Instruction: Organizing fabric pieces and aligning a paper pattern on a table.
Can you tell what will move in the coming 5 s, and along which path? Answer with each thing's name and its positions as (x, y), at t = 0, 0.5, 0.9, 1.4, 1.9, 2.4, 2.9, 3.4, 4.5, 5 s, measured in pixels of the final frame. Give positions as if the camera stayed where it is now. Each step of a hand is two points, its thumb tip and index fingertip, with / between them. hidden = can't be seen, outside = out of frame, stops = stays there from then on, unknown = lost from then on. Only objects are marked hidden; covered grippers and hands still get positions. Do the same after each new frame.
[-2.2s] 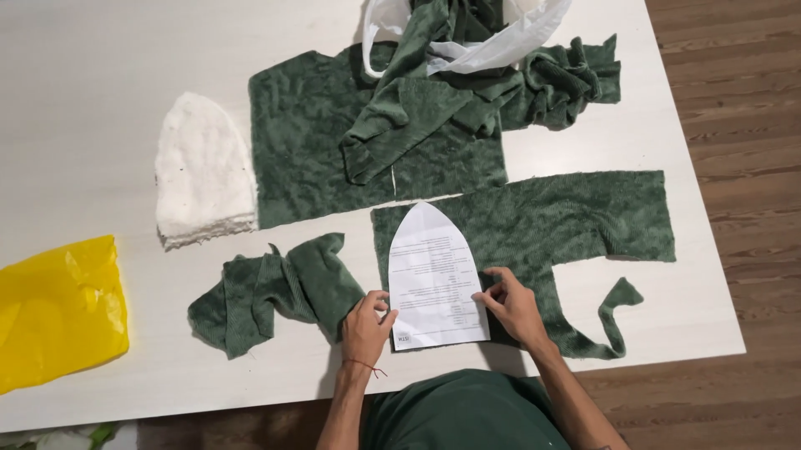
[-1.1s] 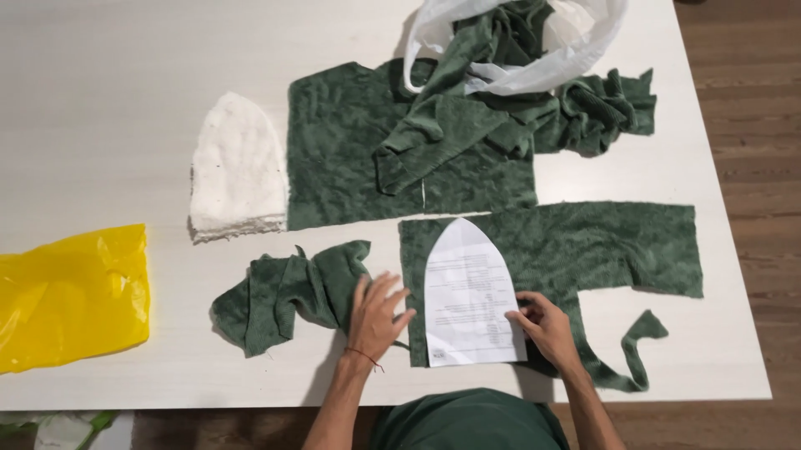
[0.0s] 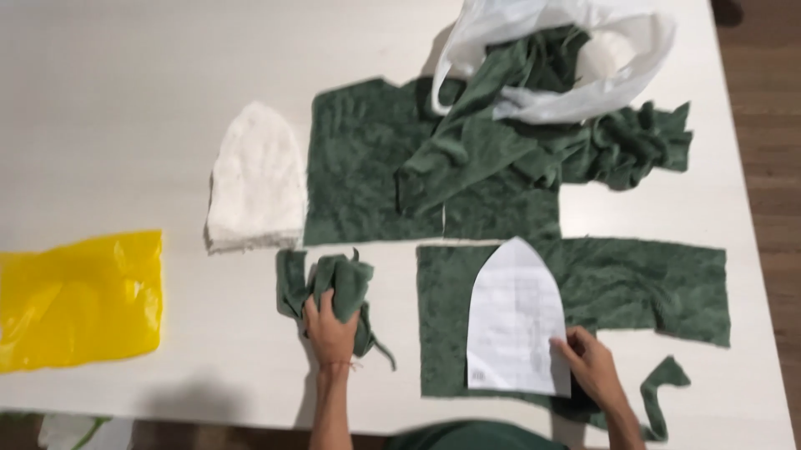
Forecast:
white paper pattern: (517, 323) (510, 323) (514, 320) (512, 314) (503, 280) (408, 262) (526, 249) (376, 249) (345, 290) (347, 290)
stack of white fleece cutouts: (258, 180) (258, 180) (258, 180) (258, 180) (267, 177) (174, 159) (157, 154) stops
small green fabric scrap: (333, 290) (450, 191) (594, 88) (691, 150) stops
large green fabric piece with curved edge: (360, 160) (360, 160) (360, 160) (360, 160) (360, 160) (360, 160) (360, 160) (364, 144) (381, 172) (383, 180)
long crumpled green fabric: (473, 140) (495, 124) (561, 56) (585, 62) stops
left hand: (365, 311)/(339, 292) (452, 193)/(435, 159) (594, 123)/(569, 79) (557, 145)/(545, 119) (318, 193)/(313, 167) (269, 178)/(273, 160) (329, 289)/(340, 262) (304, 225)/(305, 214) (349, 156)/(346, 148) (328, 102)/(321, 90)
right hand: (557, 344)/(560, 346) (552, 347)/(555, 346) (548, 343)/(548, 343) (556, 333)/(553, 325) (529, 296)/(526, 284) (443, 276)/(442, 266) (520, 285)/(522, 273) (406, 257)/(405, 255) (379, 273)/(380, 275) (383, 279)/(382, 281)

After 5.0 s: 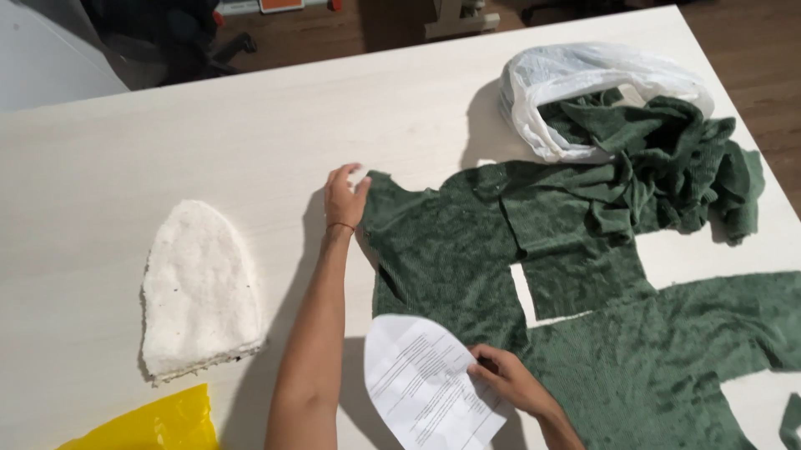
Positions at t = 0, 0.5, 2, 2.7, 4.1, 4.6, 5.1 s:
white paper pattern: (432, 385) (479, 288) (417, 291) (419, 289) (345, 316) stops
large green fabric piece with curved edge: (444, 256) (414, 258) (364, 254) stops
green fabric piece with long tail: (578, 262) (578, 262) (578, 262) (578, 262) (559, 225) (674, 221) (468, 287)
left hand: (369, 183)/(358, 170) (394, 339)/(392, 311) (397, 365)/(398, 347) (450, 313)/(432, 263) (381, 333)/(364, 281) (371, 341)/(353, 289) (371, 342)/(354, 290)
right hand: (470, 366)/(466, 366) (521, 307)/(515, 300) (458, 315)/(469, 274) (461, 319)/(474, 275) (592, 226)/(587, 231) (725, 206)/(707, 201) (415, 334)/(418, 311)

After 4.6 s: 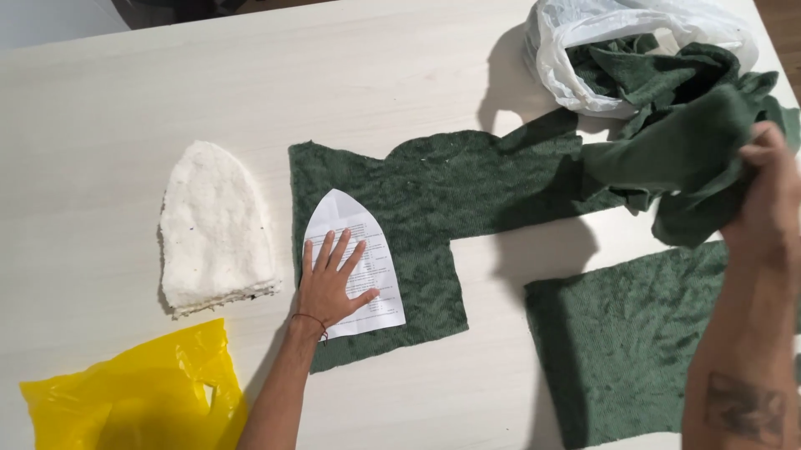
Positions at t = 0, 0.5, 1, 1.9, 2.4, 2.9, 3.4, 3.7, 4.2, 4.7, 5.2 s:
white paper pattern: (353, 267) (353, 267) (353, 267) (353, 268) (471, 267) (471, 256) (473, 259) (474, 257) (475, 265) (474, 269) (470, 273)
green fabric piece with long tail: (688, 169) (476, 240) (475, 249) (480, 250) (480, 250) (501, 196) (496, 201) stops
left hand: (379, 293)/(361, 242) (379, 294)/(362, 243) (465, 345)/(461, 318) (337, 288)/(312, 266) (380, 256)/(369, 242) (421, 194)/(408, 189) (418, 214)/(399, 197) (431, 250)/(401, 231) (437, 297)/(411, 263) (418, 314)/(403, 300) (431, 316)/(418, 323)
right hand: (742, 154)/(723, 151) (422, 285)/(426, 264) (514, 200)/(511, 166) (367, 249)/(387, 226) (490, 247)/(498, 241) (486, 242)/(507, 224) (505, 229)/(536, 215) (499, 249)/(531, 242) (497, 298)/(527, 262) (512, 304)/(535, 290) (511, 309)/(522, 306)

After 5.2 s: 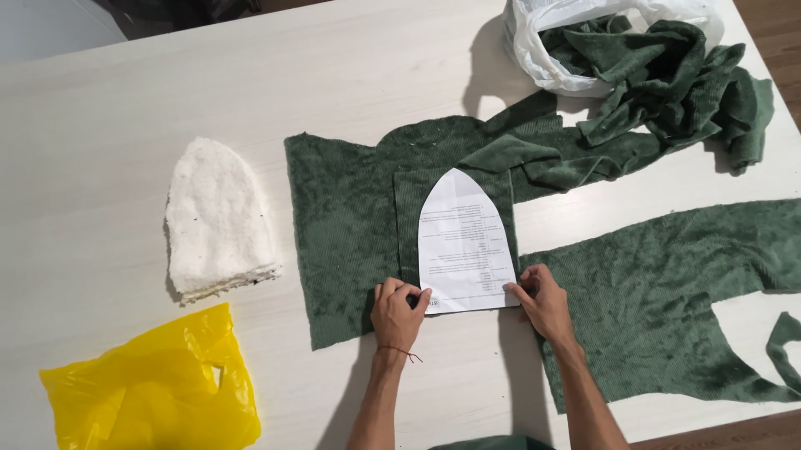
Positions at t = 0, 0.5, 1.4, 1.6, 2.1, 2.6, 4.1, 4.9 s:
white paper pattern: (464, 246) (461, 244) (466, 245) (462, 237) (368, 212) (375, 232) (379, 259) (379, 259)
green fabric piece with long tail: (491, 186) (491, 186) (493, 187) (492, 183) (423, 185) (416, 188) (415, 191) (399, 174)
left hand: (430, 293)/(417, 300) (423, 291)/(406, 285) (428, 245)/(418, 216) (419, 239)/(408, 207) (320, 230)/(297, 191) (333, 290)/(305, 257) (318, 210)/(319, 194) (304, 202)/(297, 197)
right hand: (508, 284)/(520, 282) (503, 283)/(522, 270) (502, 262)/(513, 264) (500, 251)/(509, 235) (408, 226)/(416, 200) (413, 259)/(429, 220) (453, 187)/(454, 170) (396, 151)/(408, 146)

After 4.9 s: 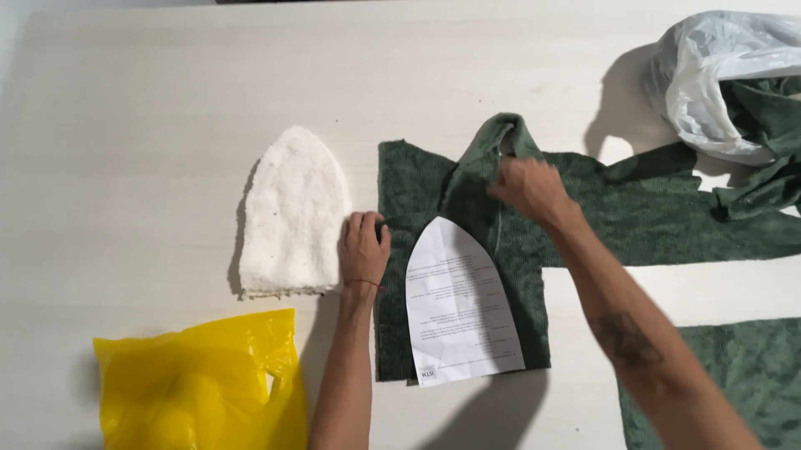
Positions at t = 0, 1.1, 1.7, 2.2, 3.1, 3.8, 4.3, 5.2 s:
green fabric piece with long tail: (486, 212) (490, 240) stops
left hand: (382, 227)/(376, 220) (415, 343)/(397, 325) (405, 328)/(391, 317) (404, 335)/(390, 323) (478, 291)/(458, 242) (462, 311)/(449, 276) (457, 308)/(445, 281) (461, 344)/(453, 310)
right hand: (491, 189)/(504, 185) (507, 333)/(517, 340) (498, 336)/(509, 346) (493, 336)/(506, 342) (450, 362)/(459, 315) (452, 365)/(465, 312) stops

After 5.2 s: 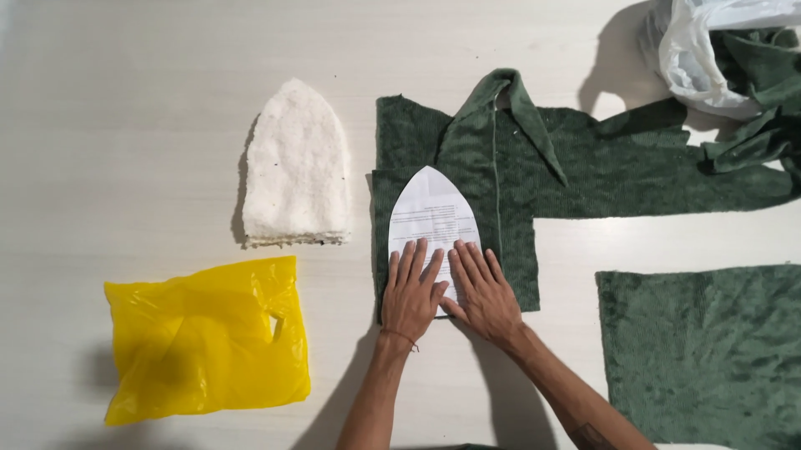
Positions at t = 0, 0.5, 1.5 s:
left hand: (446, 280)/(439, 249) (417, 247)/(419, 225) (408, 326)/(410, 316)
right hand: (440, 300)/(455, 251) (462, 263)/(466, 224) (475, 323)/(464, 302)

